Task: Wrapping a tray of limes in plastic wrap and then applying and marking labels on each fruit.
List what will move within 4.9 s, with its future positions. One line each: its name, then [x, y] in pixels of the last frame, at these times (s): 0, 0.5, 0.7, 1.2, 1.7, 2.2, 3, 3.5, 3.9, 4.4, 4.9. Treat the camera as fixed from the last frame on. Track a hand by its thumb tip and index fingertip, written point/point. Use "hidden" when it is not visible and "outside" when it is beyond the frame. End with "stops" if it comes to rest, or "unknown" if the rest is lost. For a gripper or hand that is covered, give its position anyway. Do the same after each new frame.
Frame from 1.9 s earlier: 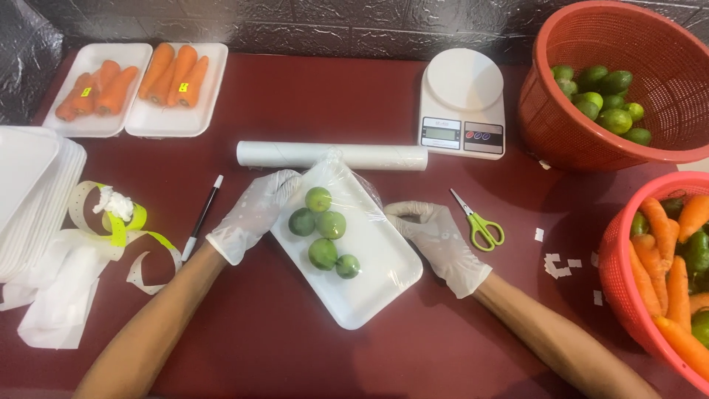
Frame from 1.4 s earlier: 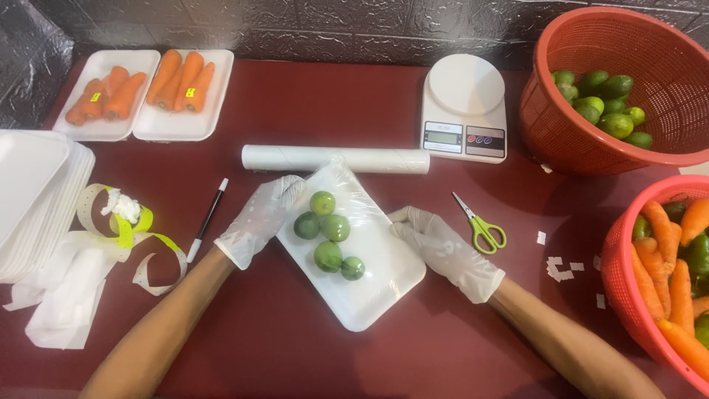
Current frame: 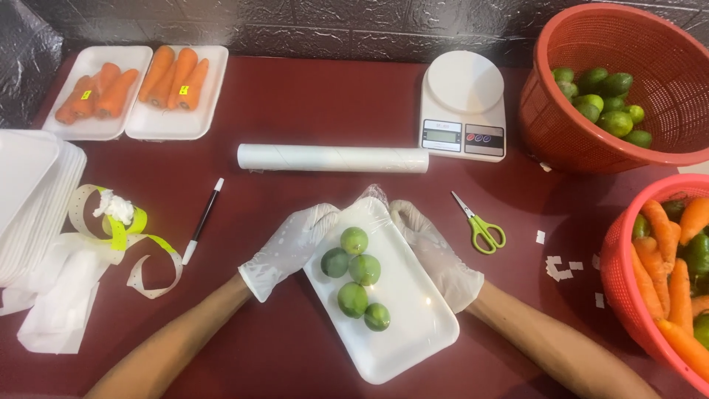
plastic-wrapped white tray of limes: [380, 290] [379, 295] [380, 299] [381, 303] [388, 320] [387, 320] [383, 313] [361, 281] [366, 317] stops
left hand: [339, 209]/[339, 231] [345, 212]/[342, 235] [346, 217]/[345, 237] [351, 219]/[348, 241] [364, 239]/[356, 260] [364, 239]/[353, 259] [358, 236]/[358, 244] [329, 215]/[333, 210] [360, 234]/[368, 229] [369, 245]/[375, 239] [366, 249]/[370, 245]
right hand: [383, 215]/[379, 222] [389, 219]/[381, 209] [391, 219]/[390, 192] [383, 214]/[375, 205] [384, 223]/[386, 224] [380, 229]/[383, 227] [389, 231]/[380, 218] [407, 200]/[400, 198] [378, 231]/[375, 221] [370, 235]/[373, 240] [375, 240]/[372, 242]

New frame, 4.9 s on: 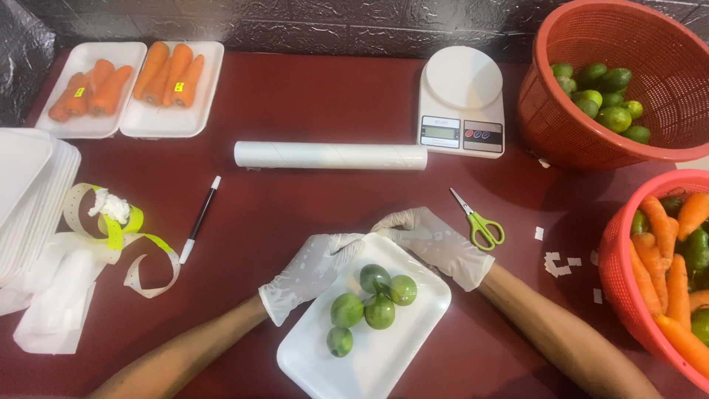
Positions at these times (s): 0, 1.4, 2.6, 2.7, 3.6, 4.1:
plastic-wrapped white tray of limes: [364, 319] [359, 307] [352, 291] [350, 287] [348, 278] [355, 291]
left hand: [365, 246]/[368, 243] [344, 202]/[353, 197] [312, 213]/[319, 208] [310, 213]/[317, 207] [297, 214]/[304, 209] [295, 216]/[302, 211]
right hand: [373, 237]/[370, 239] [388, 224]/[380, 231] [388, 225]/[379, 223] [391, 219]/[376, 217] [393, 203]/[373, 204] [388, 217]/[369, 198]

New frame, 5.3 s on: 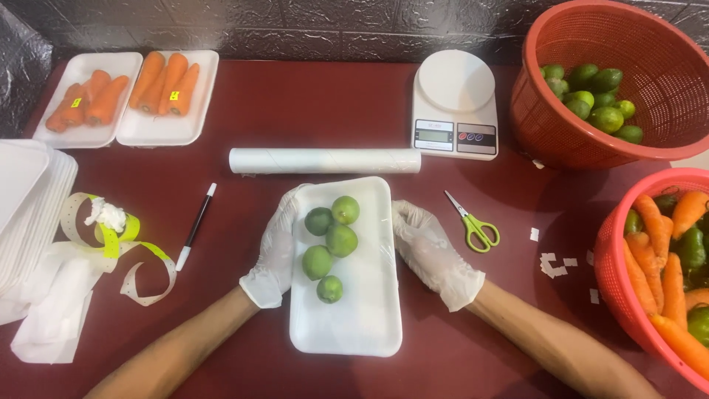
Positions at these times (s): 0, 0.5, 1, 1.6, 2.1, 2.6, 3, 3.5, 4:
plastic-wrapped white tray of limes: [345, 266] [351, 262] [350, 269] [339, 255] [324, 239] [302, 214] [302, 213] [307, 215] [319, 228]
left hand: [284, 220]/[290, 215] [286, 216]/[291, 211] [279, 206]/[284, 201] [265, 189]/[271, 184] [259, 188]/[272, 182] [242, 180]/[253, 170] [238, 186]/[247, 173] [232, 196]/[239, 178] [244, 200]/[254, 182]
right hand: [385, 214]/[378, 218] [381, 220]/[368, 186] [416, 224]/[398, 203] [389, 208]/[352, 201] [391, 215]/[364, 210] [376, 223]/[357, 209] [381, 215]/[359, 201] [382, 221]/[365, 211] [382, 217]/[369, 209]

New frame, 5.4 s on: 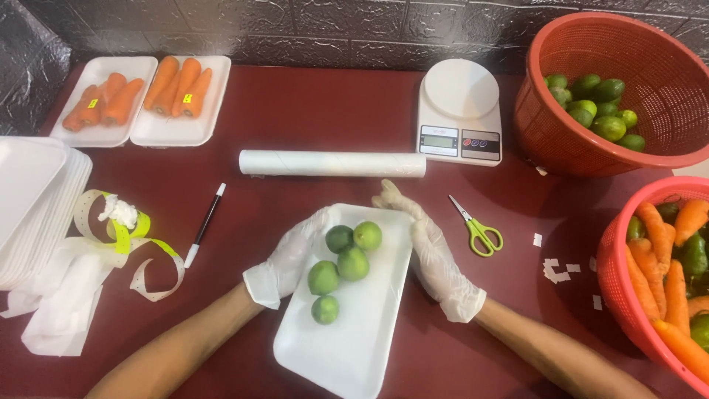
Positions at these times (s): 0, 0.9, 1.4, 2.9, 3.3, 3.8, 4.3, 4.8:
plastic-wrapped white tray of limes: [346, 299] [395, 238] [397, 284] [350, 250] [348, 253] [367, 223] [364, 236] [359, 223]
left hand: [305, 196]/[311, 188] [331, 242]/[349, 189] [319, 202]/[370, 208] [337, 202]/[336, 190] [322, 198]/[328, 177] [368, 266]/[372, 213] [344, 230]/[342, 195] [359, 240]/[354, 199]
right hand: [415, 214]/[388, 183] [448, 171]/[435, 171] [429, 178]/[412, 177] [426, 199]/[392, 200] [407, 198]/[387, 204] [413, 186]/[404, 178] [409, 254]/[415, 214] [391, 243]/[408, 225]

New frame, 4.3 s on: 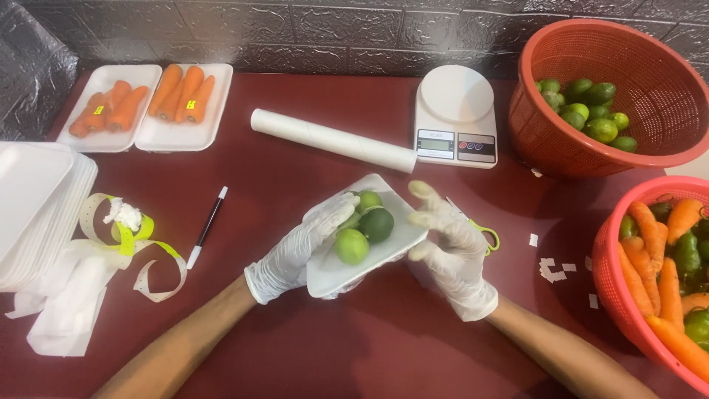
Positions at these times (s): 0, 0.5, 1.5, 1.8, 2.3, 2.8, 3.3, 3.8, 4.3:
plastic-wrapped white tray of limes: [363, 235] [357, 222] [362, 223] [360, 228] [354, 225] [356, 215] stops
left hand: [344, 230]/[341, 196] [358, 239]/[353, 199] [340, 209]/[371, 192] [356, 242]/[349, 193] [347, 239]/[346, 200] [345, 233]/[348, 204] [342, 235]/[350, 207] [340, 237]/[346, 212] [344, 238]/[347, 207]
right hand: [407, 252]/[412, 213] [389, 241]/[405, 223] [396, 234]/[401, 204] [366, 257]/[361, 237] [336, 245]/[330, 239] [325, 254]/[318, 221] [309, 246]/[313, 212] [302, 247]/[319, 239] [315, 242]/[306, 227]

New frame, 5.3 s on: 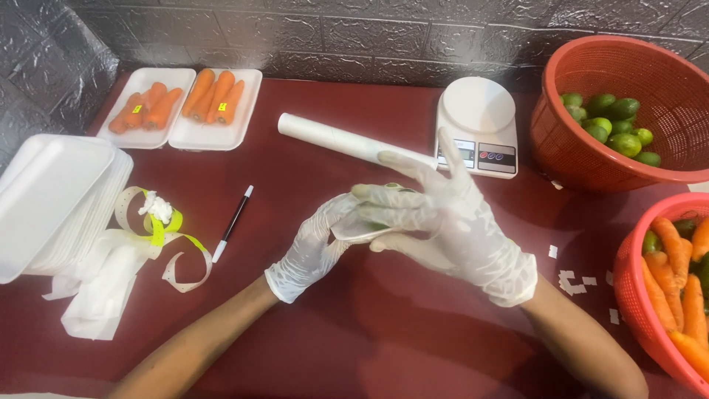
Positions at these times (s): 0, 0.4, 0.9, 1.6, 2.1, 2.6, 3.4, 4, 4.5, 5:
plastic-wrapped white tray of limes: [371, 218] [375, 215] [377, 211] [378, 207] [376, 205] [370, 198] [366, 199] [363, 198] [357, 199] [356, 199]
left hand: [363, 232]/[363, 198] [350, 204]/[375, 190] [346, 203]/[366, 184] [368, 226]/[354, 181] [365, 223]/[355, 181] [342, 217]/[341, 188] [341, 212]/[350, 198] [332, 211]/[349, 195] [323, 216]/[312, 172] [327, 218]/[315, 166]
right hand: [369, 244]/[351, 213] [378, 241]/[367, 199] [398, 232]/[397, 211] [423, 213]/[431, 194] [426, 204]/[431, 187] [409, 199]/[414, 183] [371, 211]/[375, 202] [357, 218]/[362, 204] stops

